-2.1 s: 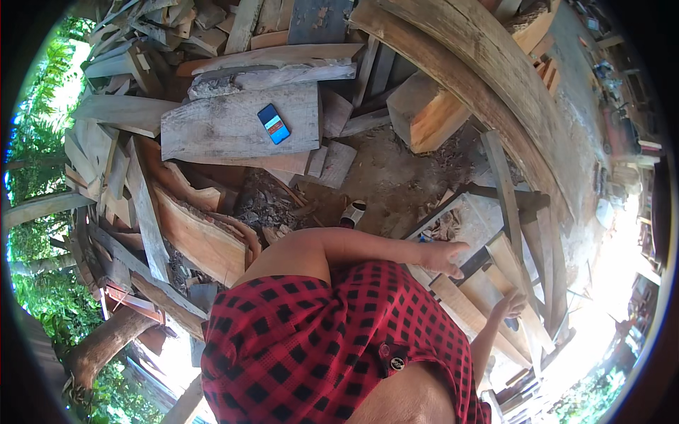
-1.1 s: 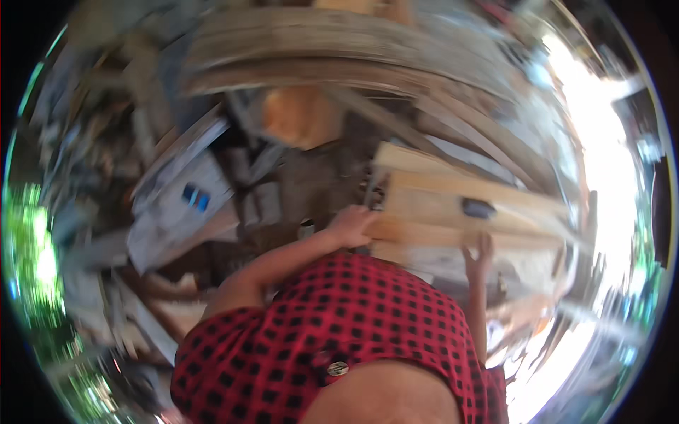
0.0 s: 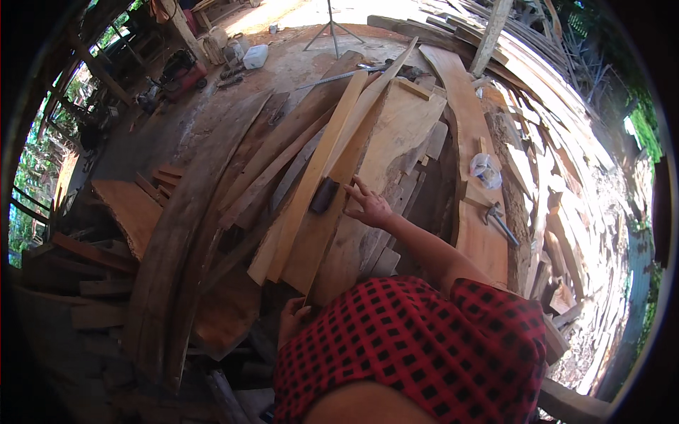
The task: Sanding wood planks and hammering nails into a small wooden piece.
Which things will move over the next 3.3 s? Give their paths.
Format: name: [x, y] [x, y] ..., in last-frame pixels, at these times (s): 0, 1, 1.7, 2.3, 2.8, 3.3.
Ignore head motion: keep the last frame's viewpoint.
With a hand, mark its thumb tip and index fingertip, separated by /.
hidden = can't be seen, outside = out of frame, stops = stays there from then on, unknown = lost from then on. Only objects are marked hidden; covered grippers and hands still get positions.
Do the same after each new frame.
orange-brown wooden strip: [339, 207] [351, 201] [355, 192] [354, 190] [356, 191] [345, 214]
left hand: [309, 308]/[305, 300] [317, 305]/[304, 296] [324, 275]/[310, 265] [321, 272]/[305, 262] [318, 291]/[300, 281] [321, 307]/[303, 297]
right hand: [348, 213]/[347, 187] [364, 226]/[362, 198] stops

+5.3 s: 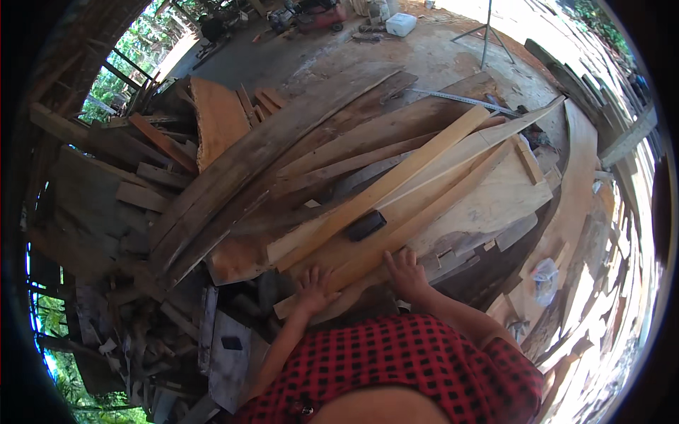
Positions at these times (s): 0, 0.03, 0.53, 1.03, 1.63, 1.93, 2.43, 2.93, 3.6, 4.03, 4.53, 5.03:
light yellow wooden strip: [382, 189] [382, 189] [382, 189] [387, 183] [394, 181] [392, 185] [384, 216] [363, 229] [375, 220] [379, 219] [388, 216] [390, 216]
dark folded sandpaper: [365, 226] [365, 226] [365, 226] [365, 226] [366, 229] [399, 225] [445, 230] [399, 206] [308, 265] [414, 188] [473, 156] [459, 159]
left hand: [339, 295]/[329, 269] [339, 295]/[329, 269] [342, 291]/[330, 264] [312, 260]/[297, 237] [310, 269]/[302, 251] [313, 280]/[307, 263] [279, 308]/[276, 289] [267, 305]/[261, 282] [266, 306]/[260, 282] [269, 307]/[263, 283] [270, 312]/[265, 290] [267, 314]/[261, 291]
right hand: [393, 279]/[389, 252] [393, 279]/[389, 252] [390, 282]/[389, 249] [371, 214]/[392, 200] [372, 219]/[381, 214] [414, 216]/[415, 216] [437, 217]/[445, 207] [397, 219]/[406, 191] [318, 275]/[312, 259] [404, 197]/[410, 185] [457, 158]/[462, 154] [457, 166]/[461, 155]

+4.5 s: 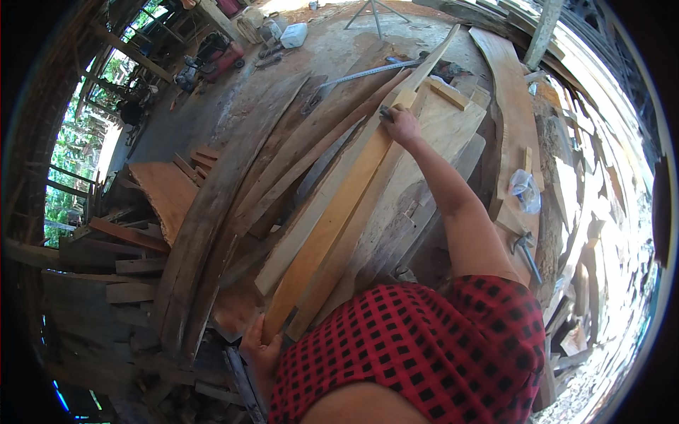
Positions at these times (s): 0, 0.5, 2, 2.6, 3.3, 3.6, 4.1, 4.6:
light yellow wooden strip: [342, 204] [342, 192] [286, 238] [304, 224] [352, 188] [355, 182] [367, 159] [367, 154]
dark folded sandpaper: [388, 113] [377, 123] [250, 291] [283, 257] [410, 93] [411, 101] [416, 111] [419, 108]
left hand: [278, 335]/[263, 317] [276, 338]/[259, 319] [250, 315]/[202, 311] [257, 316]/[217, 304] [282, 331]/[266, 319] [291, 315]/[281, 305] [351, 239]/[318, 229] [346, 239]/[317, 227]
right hand: [377, 123]/[380, 118] [380, 130]/[379, 119] [264, 305]/[251, 292] [292, 269]/[283, 255] [406, 93]/[410, 93] [411, 107]/[413, 99] [411, 122]/[414, 106] [406, 117]/[417, 106]

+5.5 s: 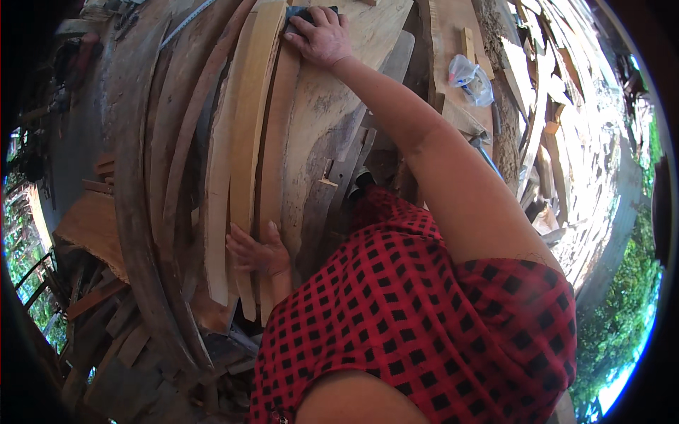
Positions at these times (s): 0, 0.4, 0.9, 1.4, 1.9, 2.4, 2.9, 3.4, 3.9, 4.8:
light yellow wooden strip: [246, 148] [251, 144] [241, 131] [208, 131] stops
dark folded sandpaper: [306, 18] [307, 12] [305, 18] [318, 26] stops
claw hammer with metal handle: [484, 154] [484, 154] [484, 154] [484, 154] [483, 156] [482, 158] [483, 149] [477, 146] [480, 138] hidden
left hand: [271, 221]/[232, 226] [272, 220]/[233, 225] [266, 227]/[230, 232] [264, 231]/[229, 233] [257, 233]/[225, 236] [254, 239]/[224, 237] [233, 236]/[213, 235] [461, 245]/[471, 241] [563, 317]/[565, 320] [546, 311]/[542, 312]
right hand: [288, 37]/[296, 18] [291, 32]/[298, 13] [301, 20]/[302, 5] [474, 39]/[470, 45] [480, 164]/[493, 148] [479, 166]/[493, 149] [480, 157]/[491, 140] [473, 155]/[485, 136] [472, 148]/[483, 131] [472, 144]/[482, 127]

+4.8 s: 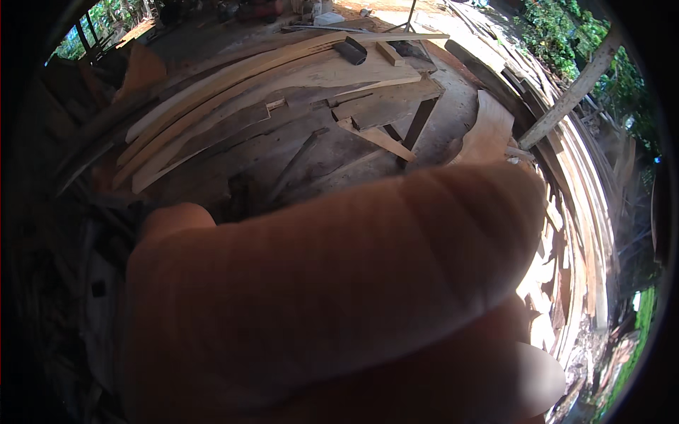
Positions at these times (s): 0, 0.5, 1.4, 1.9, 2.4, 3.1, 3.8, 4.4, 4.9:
left hand: [443, 352]/[426, 358] [443, 267]/[445, 268] [290, 263]/[290, 259] [291, 277]/[290, 277] [305, 238]/[302, 216] [312, 228]/[308, 224] [319, 218]/[317, 213] [308, 209]/[301, 197] [317, 207]/[315, 203]
right hand: [416, 279]/[437, 265] [417, 281]/[438, 270] [453, 270]/[456, 263] [444, 246]/[448, 240] [407, 245]/[419, 227] [412, 252]/[422, 229] [412, 251]/[420, 233] stops

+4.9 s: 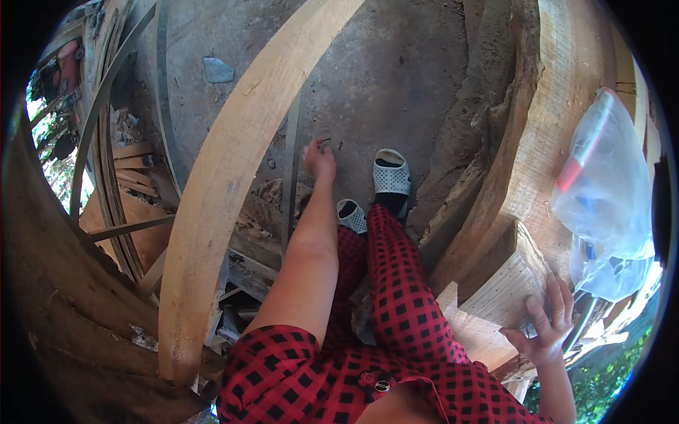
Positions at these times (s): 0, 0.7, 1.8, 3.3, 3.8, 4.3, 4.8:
left hand: [326, 151]/[320, 145] [308, 152]/[291, 144] [331, 150]/[323, 140] [335, 155]/[333, 150] [343, 148]/[340, 146] [352, 182]/[352, 177] [342, 166]/[339, 162]

